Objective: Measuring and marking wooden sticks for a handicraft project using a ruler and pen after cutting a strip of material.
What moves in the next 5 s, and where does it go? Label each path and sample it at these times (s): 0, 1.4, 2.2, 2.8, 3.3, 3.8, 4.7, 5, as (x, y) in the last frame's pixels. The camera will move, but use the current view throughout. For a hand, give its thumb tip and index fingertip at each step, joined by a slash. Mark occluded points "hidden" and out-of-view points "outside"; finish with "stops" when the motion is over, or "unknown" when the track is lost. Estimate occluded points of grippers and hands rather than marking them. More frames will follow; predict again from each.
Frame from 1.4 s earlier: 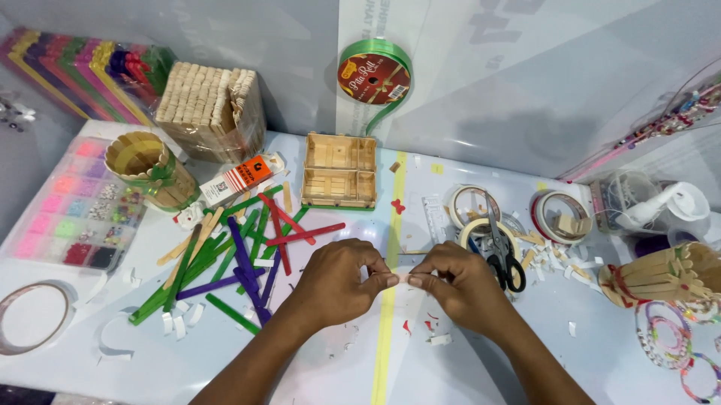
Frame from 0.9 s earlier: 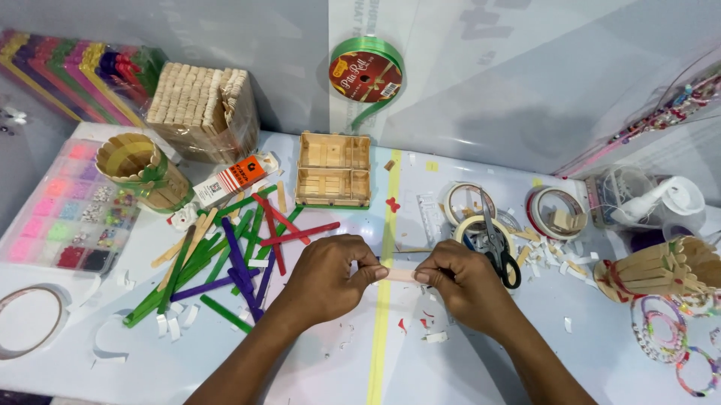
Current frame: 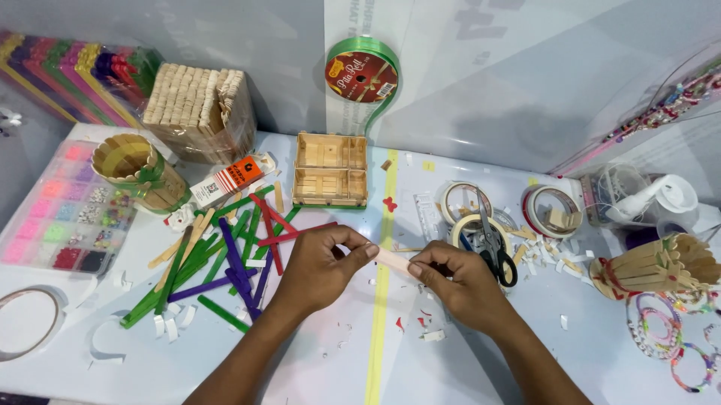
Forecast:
pale flat wooden craft stick: (392, 260) (383, 255) (396, 283) (354, 288) (373, 284) (334, 209) (361, 260) (378, 273)
clear plastic ruler: (427, 219) (427, 219) (427, 219) (427, 219) (477, 225) (373, 290) (428, 276) (444, 276)
left hand: (376, 247)/(375, 254) (378, 251)/(379, 252) (322, 197)/(326, 191) (341, 297)/(347, 275) (359, 292)/(363, 282) (334, 226)/(325, 204) (354, 250)/(358, 243) (371, 268)/(373, 264)
right hand: (412, 267)/(409, 275) (413, 259)/(410, 265) (419, 290)/(413, 281) (444, 302)/(461, 272) (481, 269)/(482, 262) (412, 326)/(412, 329) (439, 323)/(445, 330) (461, 310)/(465, 308)

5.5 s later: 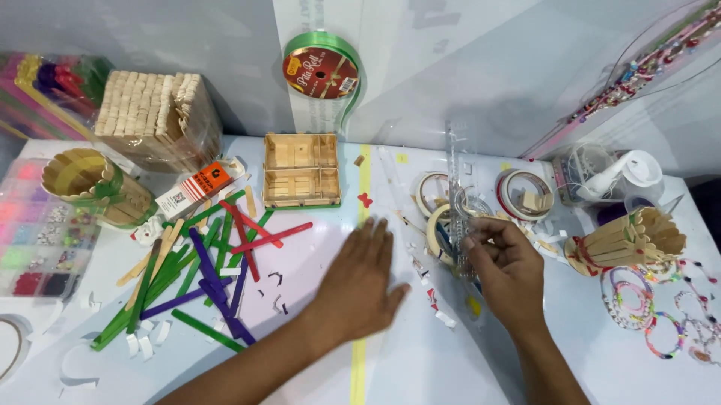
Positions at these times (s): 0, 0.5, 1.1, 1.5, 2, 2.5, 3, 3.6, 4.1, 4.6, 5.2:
clear plastic ruler: (457, 200) (478, 198) (406, 223) (400, 210) (337, 194) (335, 200) (363, 222) (376, 234) (382, 239) (335, 215) (344, 236)
left hand: (407, 288)/(390, 238) (447, 329)/(441, 275) (412, 239)/(413, 237) (418, 238)/(415, 230) (365, 205)/(361, 200) (344, 199)/(359, 193) (364, 218)/(384, 218) (388, 242)/(407, 248) (393, 247)/(409, 241) (343, 214)/(354, 202) (354, 233)/(355, 230)
right hand: (469, 243)/(471, 226) (466, 249)/(468, 235) (408, 276)/(412, 265) (403, 272)/(403, 268) (490, 270)/(483, 266) (542, 271)/(542, 276) (515, 254)/(512, 244) (411, 244)/(415, 242) (422, 241)/(423, 247) (495, 244)/(498, 262) (528, 258)/(546, 265)

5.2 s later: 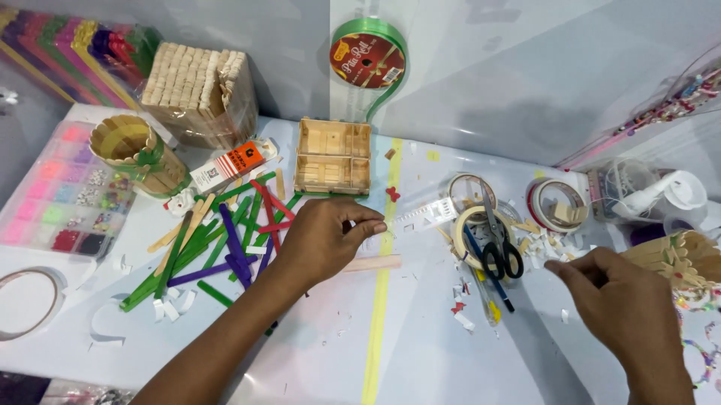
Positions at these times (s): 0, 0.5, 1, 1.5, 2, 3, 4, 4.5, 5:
clear plastic ruler: (392, 223) (408, 216) (399, 231) (406, 235) (413, 223) (362, 272) stops
left hand: (384, 223)/(385, 221) (393, 223)/(394, 227) (395, 235)/(391, 231) (402, 243)/(388, 225) (362, 265)/(360, 249) (341, 289)/(343, 260) (337, 285)/(339, 259) (331, 281)/(340, 258) (331, 281)/(339, 258)
right hand: (556, 267)/(575, 276) (517, 261)/(516, 252) (599, 264)/(598, 262) (419, 295)/(441, 249) (422, 272)/(437, 241) (386, 284)/(377, 250) (382, 283)/(376, 253) stops

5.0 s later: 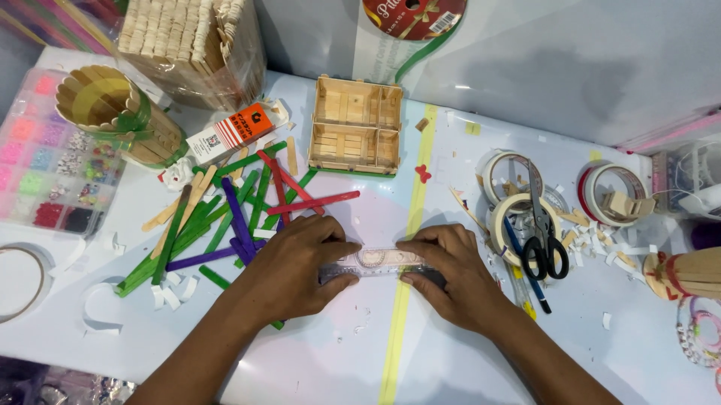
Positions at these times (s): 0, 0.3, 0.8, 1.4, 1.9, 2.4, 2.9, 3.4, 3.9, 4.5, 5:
left hand: (349, 278)/(359, 252) (351, 277)/(360, 252) (352, 277)/(359, 255) (354, 275)/(363, 256) (362, 271)/(366, 256) (363, 274)/(366, 255) stops

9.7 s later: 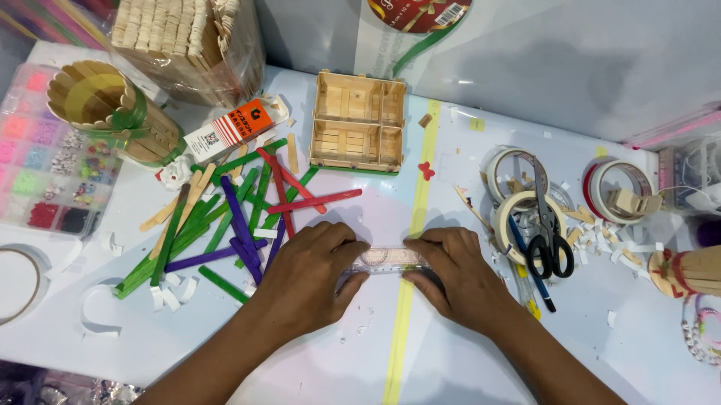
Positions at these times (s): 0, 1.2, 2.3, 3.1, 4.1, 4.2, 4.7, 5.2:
right hand: (407, 276)/(407, 242) (405, 274)/(405, 245) (434, 277)/(428, 243) stops

